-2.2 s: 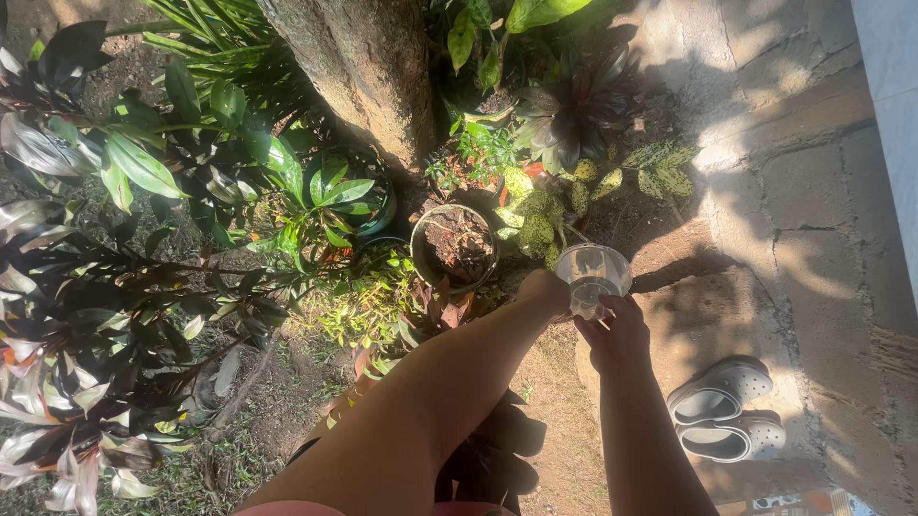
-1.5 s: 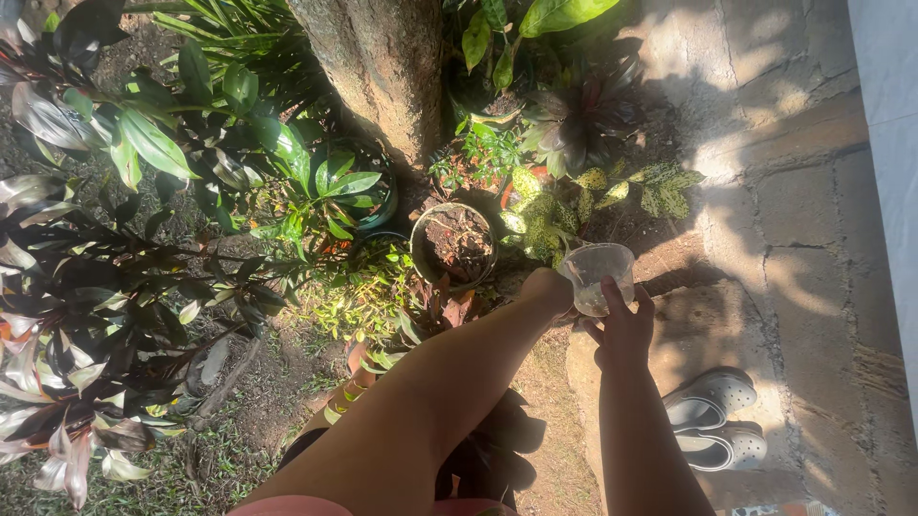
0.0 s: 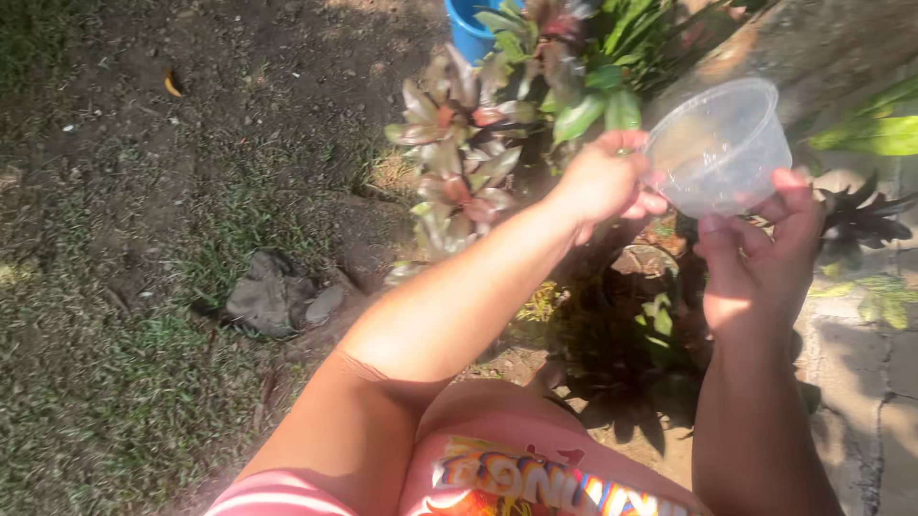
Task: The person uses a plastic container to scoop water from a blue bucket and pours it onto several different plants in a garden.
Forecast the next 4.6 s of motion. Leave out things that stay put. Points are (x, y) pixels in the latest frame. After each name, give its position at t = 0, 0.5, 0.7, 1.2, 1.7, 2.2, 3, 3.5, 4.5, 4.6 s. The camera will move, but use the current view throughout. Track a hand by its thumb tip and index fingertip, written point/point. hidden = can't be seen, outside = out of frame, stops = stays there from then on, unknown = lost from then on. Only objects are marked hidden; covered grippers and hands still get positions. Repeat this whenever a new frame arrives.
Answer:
clear plastic container: (717, 149) (295, 59) (228, 19) outside outside outside outside outside outside outside
left hand: (649, 166)/(649, 148) (266, 95)/(280, 95) (213, 65)/(229, 65) outside outside outside outside outside outside outside/(449, 4)
right hand: (709, 226)/(778, 183) (328, 71)/(355, 45) (245, 15)/outside outside outside outside outside outside outside outside

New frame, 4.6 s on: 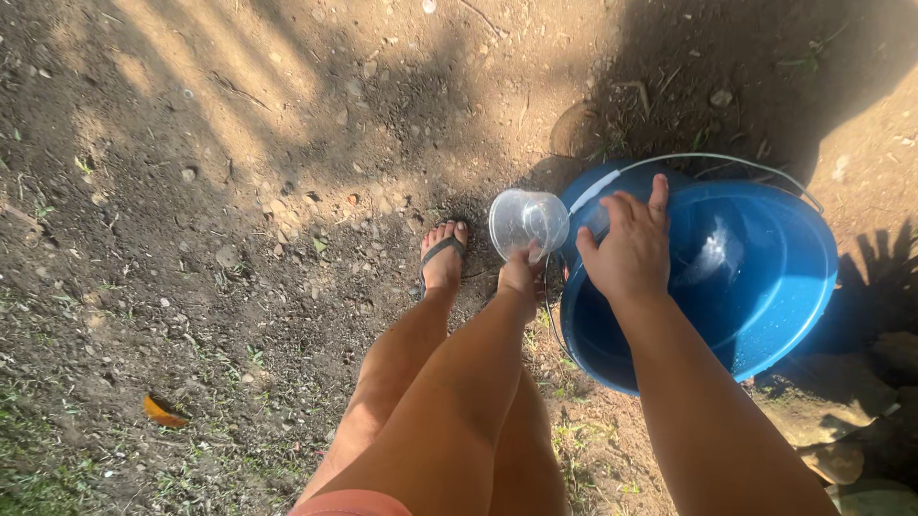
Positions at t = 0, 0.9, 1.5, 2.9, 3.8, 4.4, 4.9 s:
clear plastic container: (528, 224) (604, 270) (467, 449) outside outside outside outside
blue bucket: (696, 280) (688, 306) (572, 327) outside outside outside outside
left hand: (527, 249)/(542, 248) (567, 306)/(591, 316) (382, 489)/(396, 430) outside outside outside outside
right hand: (586, 233)/(607, 203) (736, 354)/(722, 367) outside/(590, 495) outside outside outside outside

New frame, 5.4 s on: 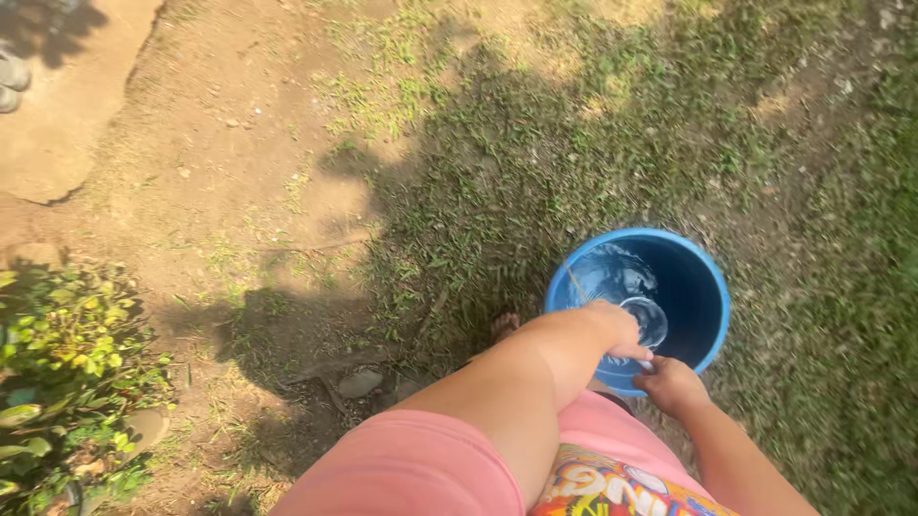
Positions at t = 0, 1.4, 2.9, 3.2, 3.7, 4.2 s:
clear plastic container: (641, 322) outside outside outside outside outside
blue bucket: (638, 310) outside outside outside outside outside
left hand: (653, 361)/(624, 346) outside outside outside outside outside
right hand: (638, 382)/(647, 373) outside outside outside outside outside

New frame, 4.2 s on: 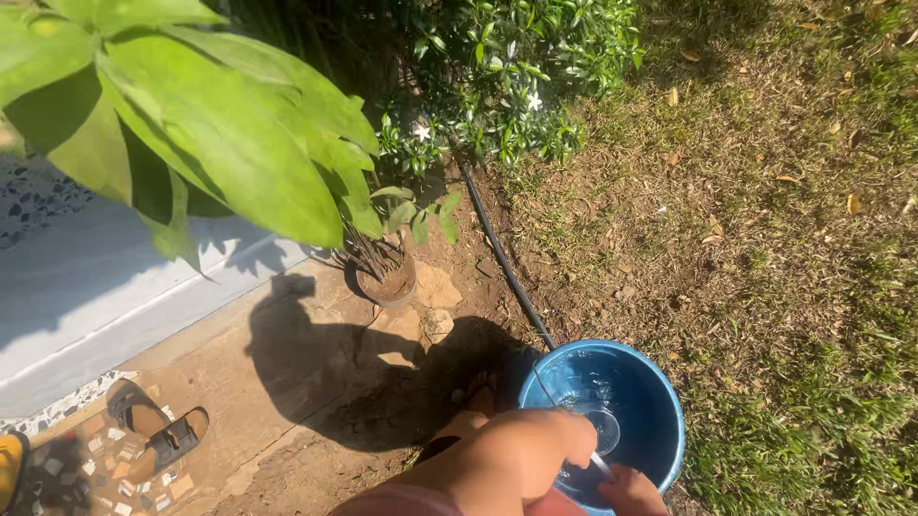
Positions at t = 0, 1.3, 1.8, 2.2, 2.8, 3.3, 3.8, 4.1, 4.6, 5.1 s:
clear plastic container: (598, 429) (708, 137) outside outside outside outside outside outside outside outside
blue bucket: (602, 424) (695, 159) (670, 21) outside outside outside outside outside outside outside
left hand: (576, 468)/(576, 463) (689, 152)/(684, 157) outside outside outside outside outside outside outside outside
right hand: (590, 484)/(594, 472) (710, 163)/(709, 166) (687, 20)/(684, 27) outside outside outside outside outside outside outside

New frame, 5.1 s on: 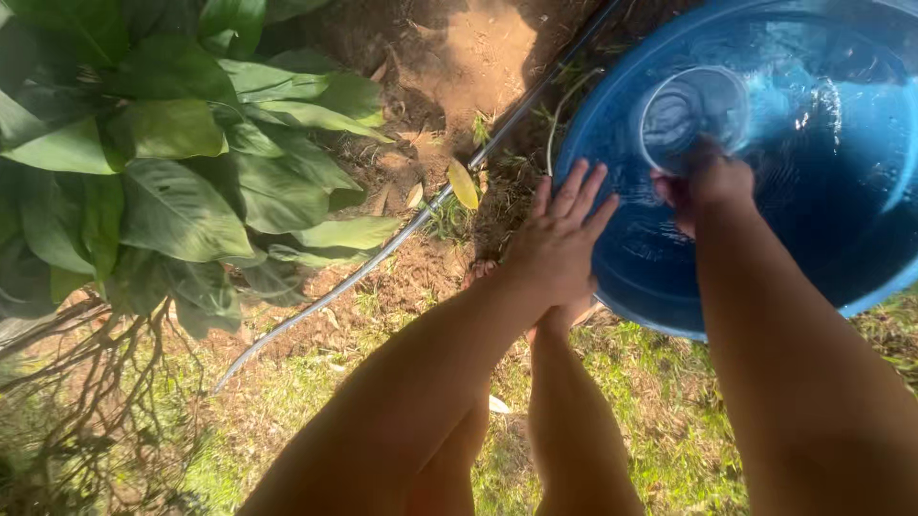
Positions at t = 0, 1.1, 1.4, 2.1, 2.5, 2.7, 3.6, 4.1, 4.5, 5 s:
clear plastic container: (693, 120) (723, 212) (618, 271) outside outside outside outside outside outside outside
left hand: (583, 271)/(613, 194) (577, 393)/(549, 303) (461, 417)/(406, 335) outside outside outside outside outside outside outside
right hand: (691, 149)/(697, 143) (727, 276)/(717, 209) (642, 378)/(619, 269) outside outside outside outside outside outside outside

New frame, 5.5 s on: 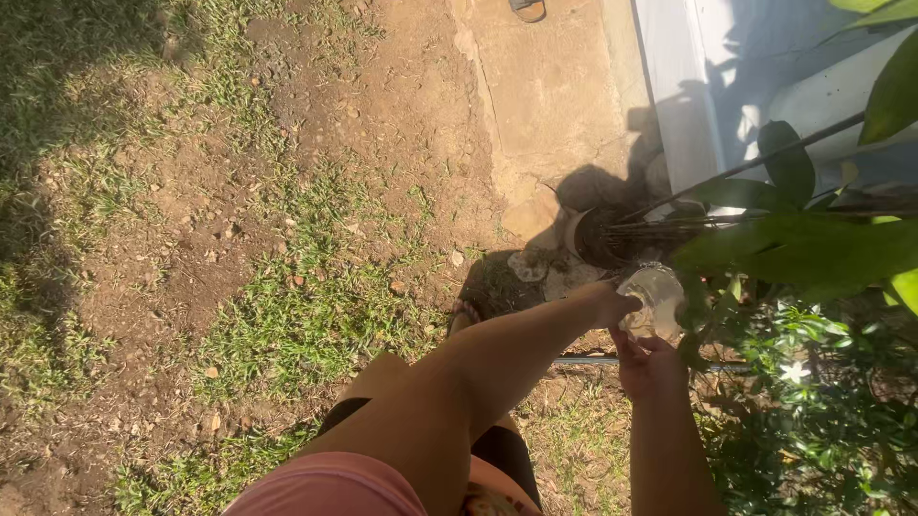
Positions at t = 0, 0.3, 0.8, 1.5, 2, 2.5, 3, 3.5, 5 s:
clear plastic container: (650, 300) (656, 294) (654, 290) (657, 291) (648, 289) (650, 299) (669, 291) (663, 320) outside
left hand: (639, 304)/(614, 312) (643, 296)/(624, 281) (633, 297)/(626, 278) (655, 253)/(654, 255) (650, 244)/(648, 251) (685, 226)/(681, 241) (661, 251)/(652, 273) (640, 300)/(640, 319) outside
right hand: (643, 339)/(640, 335) (648, 327)/(651, 326) (656, 324)/(655, 313) (697, 300)/(669, 293) (688, 290)/(659, 285) (670, 294)/(647, 302) (707, 306)/(691, 304) (670, 374)/(667, 365) outside

